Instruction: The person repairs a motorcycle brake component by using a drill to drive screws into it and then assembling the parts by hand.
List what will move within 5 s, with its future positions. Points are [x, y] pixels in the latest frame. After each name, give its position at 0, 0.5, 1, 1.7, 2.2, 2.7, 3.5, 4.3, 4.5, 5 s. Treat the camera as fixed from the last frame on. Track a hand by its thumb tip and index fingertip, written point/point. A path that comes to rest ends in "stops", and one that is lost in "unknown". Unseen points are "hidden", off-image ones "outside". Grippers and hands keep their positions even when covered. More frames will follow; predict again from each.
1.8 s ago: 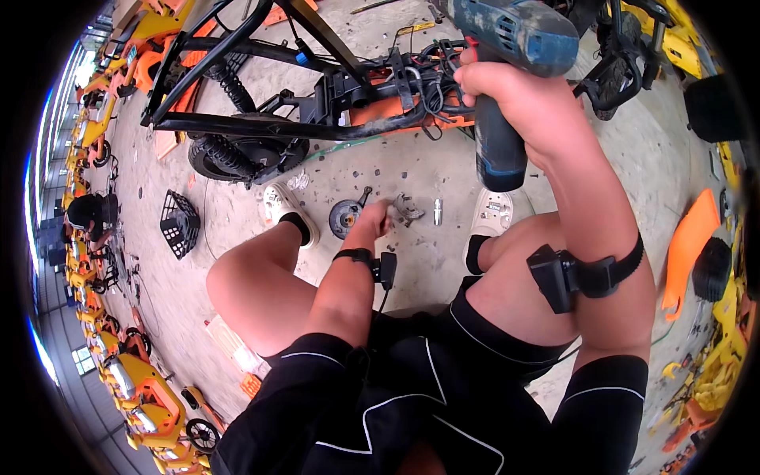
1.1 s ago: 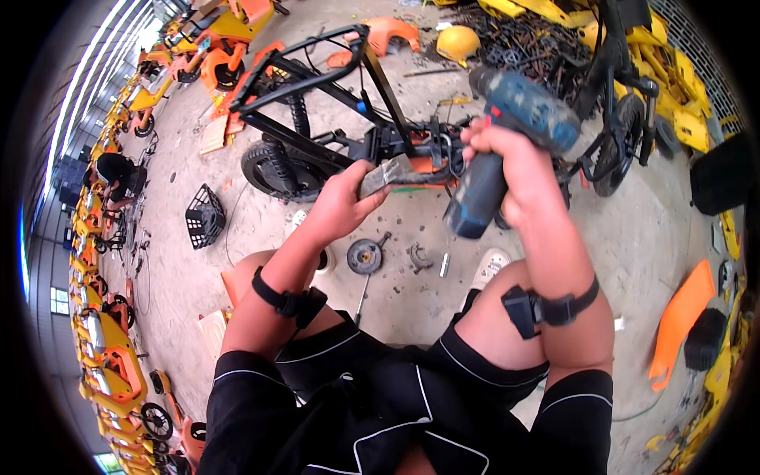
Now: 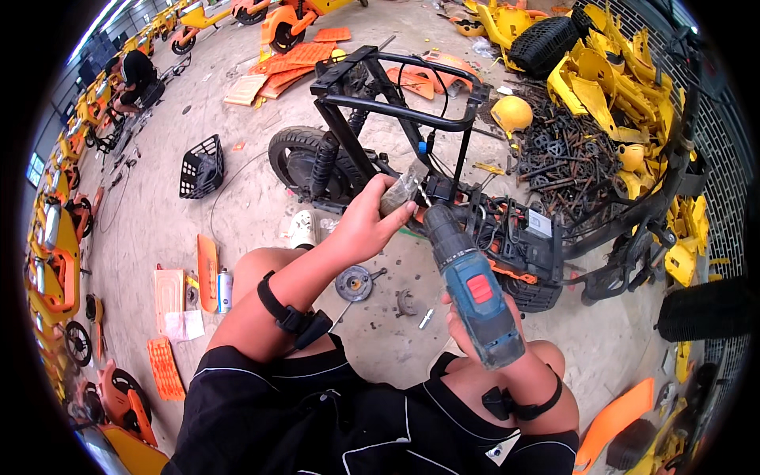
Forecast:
blue cordless drill: [475, 297] [477, 305] [497, 289] [508, 277] [515, 282] [562, 265] [535, 264] [519, 266] [505, 265] [478, 251]
curved grey brake shoe: [404, 189] [410, 191] [409, 178] [420, 194] [430, 218] [412, 299] [391, 302] stops
left hand: [414, 206]/[401, 190] [413, 210]/[402, 192] [381, 177]/[408, 192] [419, 208]/[427, 198] [414, 243]/[423, 228] [399, 306]/[396, 303] [385, 317]/[383, 311] [387, 312]/[377, 305] [379, 307]/[371, 304] [383, 276]/[381, 270]
right hand: [445, 323]/[450, 288] [453, 320]/[458, 292] [462, 313]/[471, 289] [475, 299]/[478, 277] [486, 302]/[489, 281] [535, 272]/[540, 248] [513, 287]/[514, 264] [494, 287]/[499, 268] [481, 291]/[490, 267] [460, 278]/[461, 268]

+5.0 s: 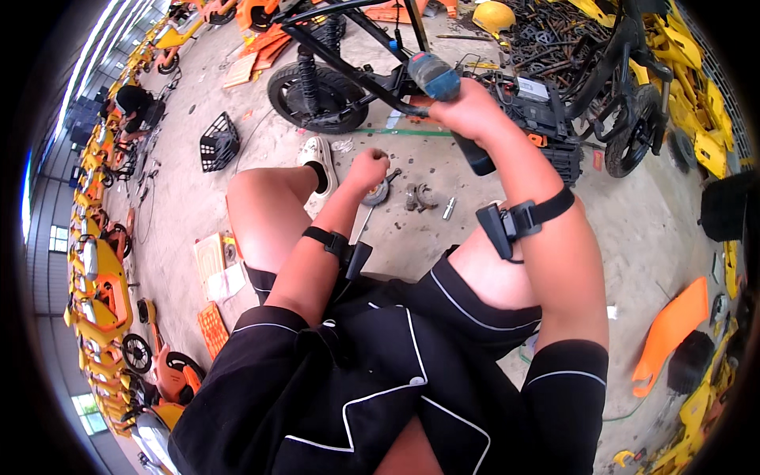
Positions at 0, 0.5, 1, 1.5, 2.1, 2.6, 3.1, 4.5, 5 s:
blue cordless drill: [439, 85] [463, 93] [466, 95] [456, 112] [414, 221] [425, 214] [431, 195] [421, 182] [417, 168]
left hand: [384, 162]/[383, 160] [396, 163]/[398, 159] [394, 165]/[396, 159] [374, 154]/[379, 148] [405, 198]/[413, 211] [416, 196]/[424, 208] [420, 221]/[418, 233] [401, 185]/[398, 189] [388, 190]/[387, 191]
right hand: [429, 111]/[433, 109] [450, 122]/[452, 119] [450, 124]/[452, 123] [437, 142]/[437, 134] [426, 227]/[428, 216] [432, 225]/[435, 215] [424, 212]/[423, 208] [415, 201]/[416, 202] [410, 190]/[411, 190]

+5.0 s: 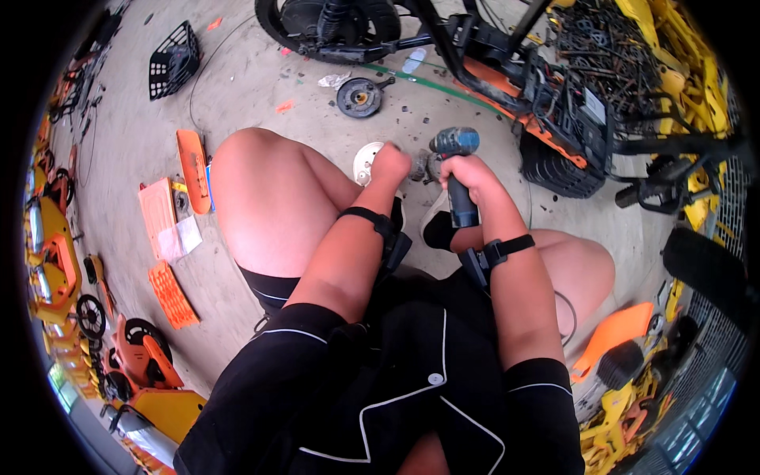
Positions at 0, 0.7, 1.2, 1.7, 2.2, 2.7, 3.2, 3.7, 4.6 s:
blue cordless drill: [456, 150] [450, 175] [453, 176] [451, 172] [452, 172] [452, 182] [450, 185] [433, 185] [419, 192]
left hand: [401, 154]/[396, 151] [399, 143]/[395, 148] [419, 170]/[423, 174] [446, 190]/[444, 184] [444, 192]/[439, 184] [402, 168]/[402, 174] [402, 179]/[393, 182] [403, 179]/[390, 174] [401, 176]/[388, 175]
right hand: [441, 174]/[441, 173] [436, 196]/[436, 190] [443, 195]/[440, 193] [441, 194]/[439, 191] [441, 196]/[438, 192] [442, 202]/[440, 194] [439, 205]/[438, 200] [429, 206]/[428, 204] [420, 207]/[425, 210]

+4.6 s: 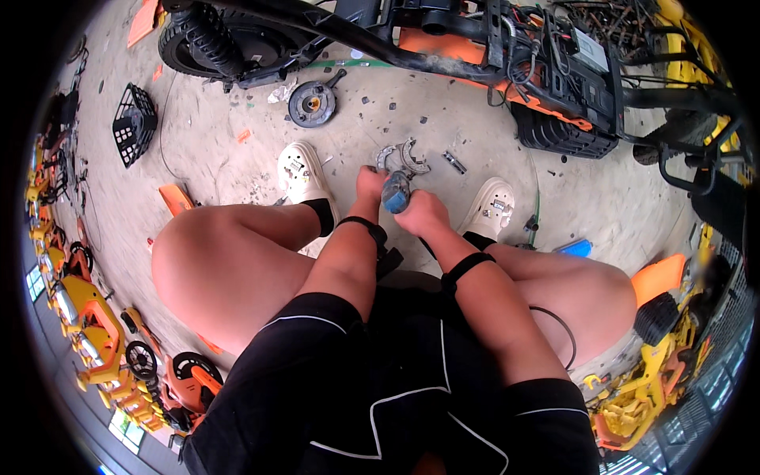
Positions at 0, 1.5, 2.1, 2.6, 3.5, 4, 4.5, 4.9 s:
blue cordless drill: [398, 194] [397, 185] [400, 176] [396, 173] stops
curved grey brake shoe: [385, 156] [292, 94] [344, 133] [337, 147] [339, 147] [339, 145] [332, 138] [339, 128]
round brake backing plate with lever: [312, 104] [313, 109] [349, 144] stops
left hand: [383, 170]/[371, 171] [307, 101]/[294, 113] [348, 142]/[334, 147] [346, 160]/[332, 163] [346, 162]/[331, 162] [346, 158]/[330, 161] [337, 148]/[324, 151] [346, 143]/[329, 140]
right hand: [401, 212]/[410, 211] [401, 201]/[406, 201] [400, 193]/[404, 195] stops

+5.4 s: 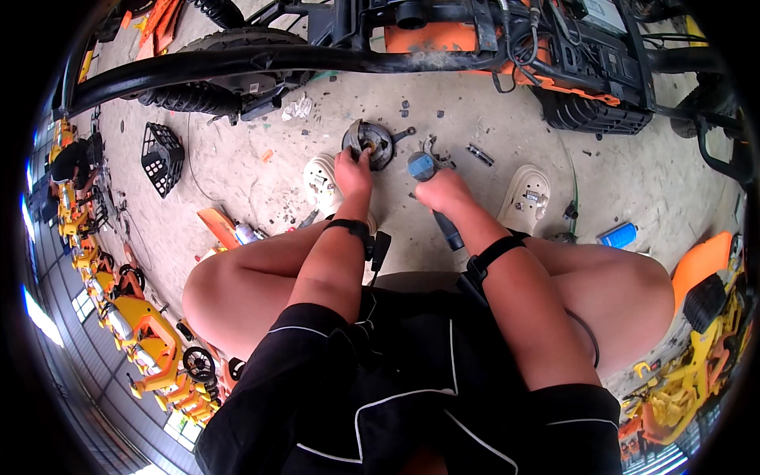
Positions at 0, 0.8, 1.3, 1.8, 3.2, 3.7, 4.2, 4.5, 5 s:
blue cordless drill: [423, 170] [426, 168] [430, 169] [495, 159] [461, 177] [473, 173] [480, 165] stops
curved grey brake shoe: [355, 137] [359, 124] [373, 139] [421, 153] [424, 153] [432, 150] [433, 151] [437, 156] [440, 154]
round brake backing plate with lever: [369, 146] [371, 140] [380, 151] [417, 165] stops
left hand: [368, 150]/[350, 147] [369, 134]/[353, 141] [377, 152]/[365, 155] [420, 170]/[409, 166] [421, 171]/[415, 153] [430, 163]/[422, 145] [434, 165]/[423, 150] [436, 170]/[427, 155] [437, 167]/[430, 153]
right hand: [426, 191]/[429, 196] [428, 190]/[431, 196] [430, 193]/[432, 195] [480, 181]/[480, 181] [454, 204]/[456, 204] [464, 200]/[465, 199] [466, 191]/[465, 185] stops

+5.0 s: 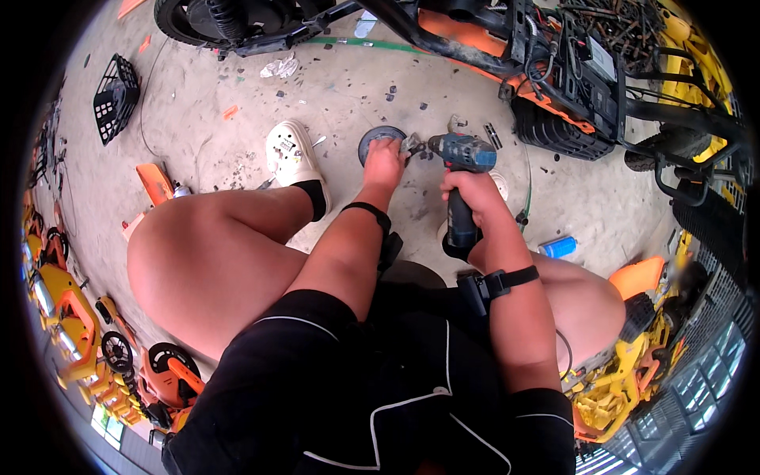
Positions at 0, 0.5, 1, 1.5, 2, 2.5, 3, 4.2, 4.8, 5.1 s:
blue cordless drill: [464, 160] [456, 158] [452, 159] [447, 162] [442, 161] [438, 159] [438, 156] [437, 158] [431, 155] [440, 161]
right hand: [446, 183]/[445, 175] [438, 180]/[438, 174] [436, 184]/[434, 178] [431, 187]/[429, 177] [427, 189]/[426, 180] [425, 188]/[425, 182] [424, 186]/[424, 185] [423, 186]/[424, 185] [417, 184]/[418, 182] [423, 187]/[425, 188]

